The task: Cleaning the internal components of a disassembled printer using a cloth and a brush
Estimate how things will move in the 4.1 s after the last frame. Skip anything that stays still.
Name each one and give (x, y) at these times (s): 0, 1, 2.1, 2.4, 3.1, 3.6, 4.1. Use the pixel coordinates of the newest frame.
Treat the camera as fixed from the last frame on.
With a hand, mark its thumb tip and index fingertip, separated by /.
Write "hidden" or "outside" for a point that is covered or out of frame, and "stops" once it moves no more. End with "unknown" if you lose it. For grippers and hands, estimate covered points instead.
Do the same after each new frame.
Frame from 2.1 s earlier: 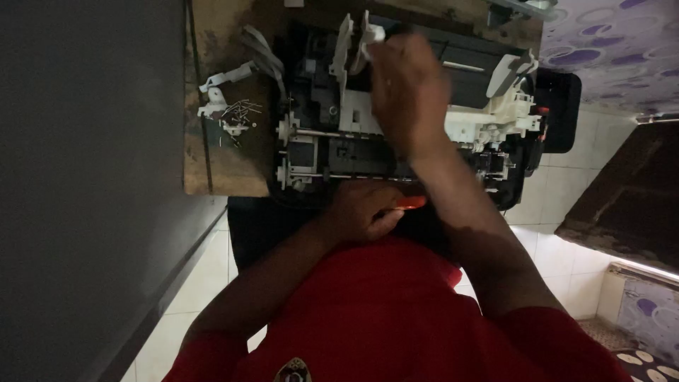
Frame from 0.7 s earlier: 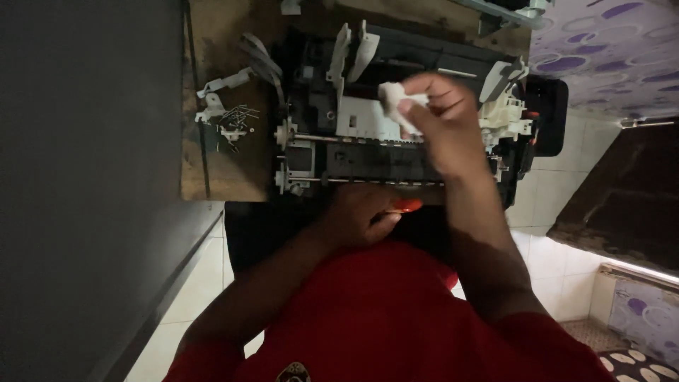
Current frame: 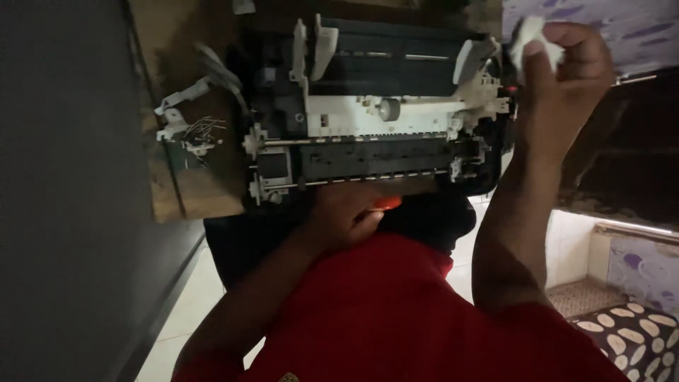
crumpled white cloth: (530, 45) (464, 80) (612, 133) (592, 132) (586, 127) (463, 171) (398, 196)
wooden paintbrush with red handle tip: (377, 205) (376, 201) (368, 200) (370, 199) (362, 203) (377, 227) (372, 234)
left hand: (377, 212)/(394, 196) (376, 211)/(388, 197) (376, 205)/(378, 197) (381, 203)/(377, 200) (373, 206)/(366, 210) (405, 236)/(374, 249) (410, 233)/(389, 215)
right hand: (533, 50)/(546, 39) (467, 91)/(462, 84) (618, 125)/(623, 122) (601, 128)/(601, 117) (598, 122)/(594, 125) (483, 155)/(478, 153) (395, 197)/(408, 185)

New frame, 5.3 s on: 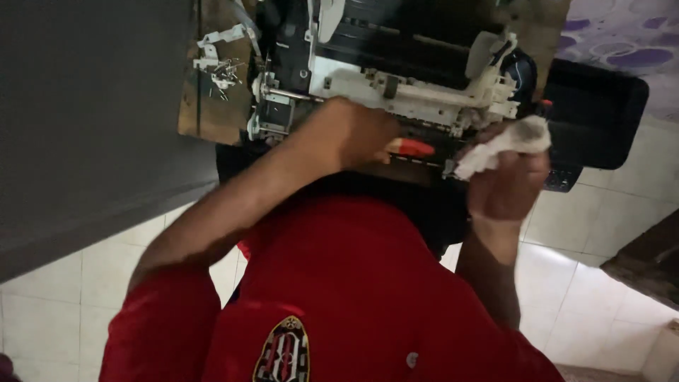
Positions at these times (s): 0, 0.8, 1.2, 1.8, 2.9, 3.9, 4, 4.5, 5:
crumpled white cloth: (507, 143) (502, 125) (510, 137) (505, 158) (425, 149) (390, 183) (383, 176) (395, 181) (419, 173)
wooden paintbrush with red handle tip: (390, 146) (370, 119) stops
long white plastic lever: (221, 36) (221, 36) (233, 27) (230, 33) (393, 178) (372, 188) (370, 187) (372, 188) (369, 180)
left hand: (394, 149)/(388, 130) (193, 55)/(204, 19) (208, 40)/(211, 38) (230, 56)/(220, 38) (404, 213)/(393, 185) (374, 177)/(376, 164) (370, 173)/(376, 162) (371, 179)/(373, 174) (374, 182)/(383, 181)
right hand: (507, 148)/(518, 128) (500, 133)/(501, 117) (506, 144)/(530, 102) (505, 172)/(510, 142) (417, 153)/(419, 125) (379, 174)/(390, 166) (380, 169)/(386, 161) (387, 171)/(396, 168) (402, 167)/(403, 161)

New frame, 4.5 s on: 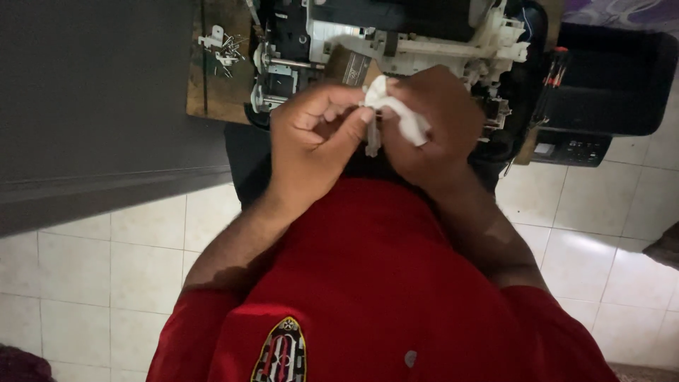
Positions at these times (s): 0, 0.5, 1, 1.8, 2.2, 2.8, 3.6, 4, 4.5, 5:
crumpled white cloth: (395, 108) (420, 98) (411, 83) (390, 125) (394, 110) (393, 111) (401, 120) (389, 111) (372, 105) (393, 116)
long white plastic lever: (372, 124) (368, 110) (376, 102) (362, 103) (364, 106) (366, 105) (360, 112) (363, 115) (359, 111) (365, 105)
left hand: (370, 111)/(371, 102) (372, 108)/(380, 102) (364, 106)/(373, 98) (356, 97)/(358, 87) (358, 99)/(356, 90) (358, 92)/(361, 89) (356, 99)/(356, 92) (360, 106)/(357, 98) (355, 99)/(352, 93) (359, 93)/(356, 86)
right hand: (386, 100)/(394, 90) (401, 94)/(402, 86) (399, 87)/(404, 92) (373, 112)/(376, 104) (374, 108)/(390, 112) (375, 103)/(392, 110) (402, 118)/(407, 112) (391, 116)/(402, 106) (372, 109)/(373, 108) (375, 106)/(377, 104)

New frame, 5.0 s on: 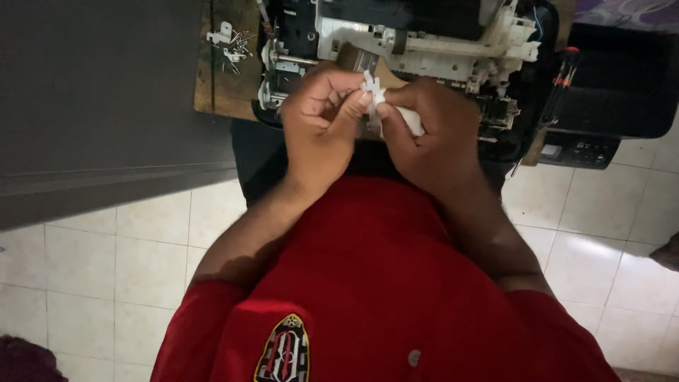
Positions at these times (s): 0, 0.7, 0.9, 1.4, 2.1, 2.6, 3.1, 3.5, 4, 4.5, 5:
crumpled white cloth: (401, 115) (380, 103) (405, 111) (383, 107) (388, 113) (386, 122) (391, 105) (401, 101) (389, 123) (423, 119) (418, 122)
long white plastic lever: (373, 103) (369, 100) (374, 99) (371, 105) (370, 109) (373, 113) (372, 106) (380, 110) (370, 105) (376, 112) (354, 99)
left hand: (368, 91)/(365, 84) (366, 82)/(371, 80) (372, 83)/(369, 79) (368, 87)/(369, 90) (374, 89)/(370, 93) (377, 92)/(379, 93) (369, 87)/(370, 91) (377, 91)/(378, 95) (373, 90)/(376, 88) (375, 95)/(378, 94) (346, 78)/(358, 50)
right hand: (384, 104)/(386, 103) (381, 113)/(394, 122) (399, 105)/(401, 97) (385, 109)/(385, 118) (388, 116)/(402, 134) (381, 122)/(394, 142) (390, 106)/(391, 105) (402, 102)/(407, 127) (387, 118)/(385, 118) (426, 105)/(435, 97) (423, 110)/(423, 102)

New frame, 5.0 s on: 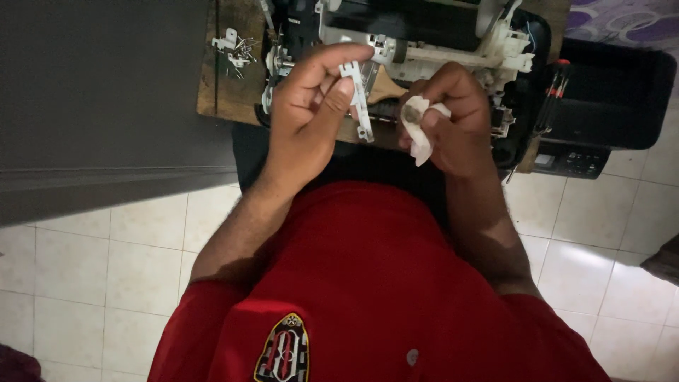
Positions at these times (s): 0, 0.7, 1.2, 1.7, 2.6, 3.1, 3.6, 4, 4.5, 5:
crumpled white cloth: (419, 124) (414, 122) (430, 115) (416, 107) (408, 108) (410, 121) (429, 99) (428, 100) (442, 86) (421, 100)
long white plastic lever: (359, 101) (381, 90) (400, 100) (388, 94) (384, 98) (390, 92) (391, 93) (393, 97) (398, 96) (389, 102)
left hand: (352, 80)/(364, 53) (362, 99)/(356, 87) (386, 115)/(396, 98) (376, 104)/(392, 85) (384, 104)/(394, 85) (382, 103)/(395, 91) (384, 107)/(396, 76) (388, 109)/(398, 78) stops
right hand: (425, 113)/(424, 105) (412, 103)/(427, 100) (411, 115)/(427, 92) (407, 92)/(404, 85) (401, 97)/(396, 90) (398, 105)/(388, 103) (421, 82)/(413, 79) (414, 79)/(415, 80) (423, 69)/(428, 71) (408, 84)/(410, 86)

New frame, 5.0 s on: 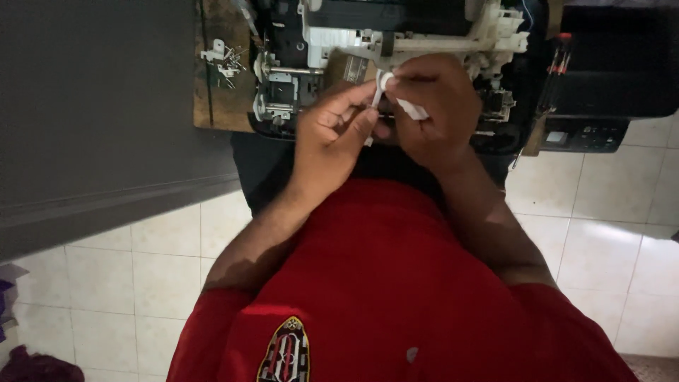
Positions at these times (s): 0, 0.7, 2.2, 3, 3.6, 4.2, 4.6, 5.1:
crumpled white cloth: (404, 101) (402, 97) (407, 94) (409, 101) (384, 107) (408, 88) (391, 91) (417, 89)
long white plastic lever: (375, 104) (371, 97) (361, 86) (359, 107) (358, 104) (371, 97) (370, 97) (370, 86)
left hand: (379, 115)/(381, 83) (374, 108)/(373, 80) (356, 99)/(363, 74) (358, 101)/(369, 75) (354, 105)/(360, 74) (368, 113)/(371, 85) (368, 112)/(370, 86) (366, 106)/(368, 79)
right hand: (390, 86)/(392, 88) (385, 82)/(393, 86) (398, 82)/(406, 75) (398, 88)/(407, 80) (373, 96)/(367, 98) (391, 74)/(396, 75) (386, 82)/(381, 84) (404, 69)/(411, 71)

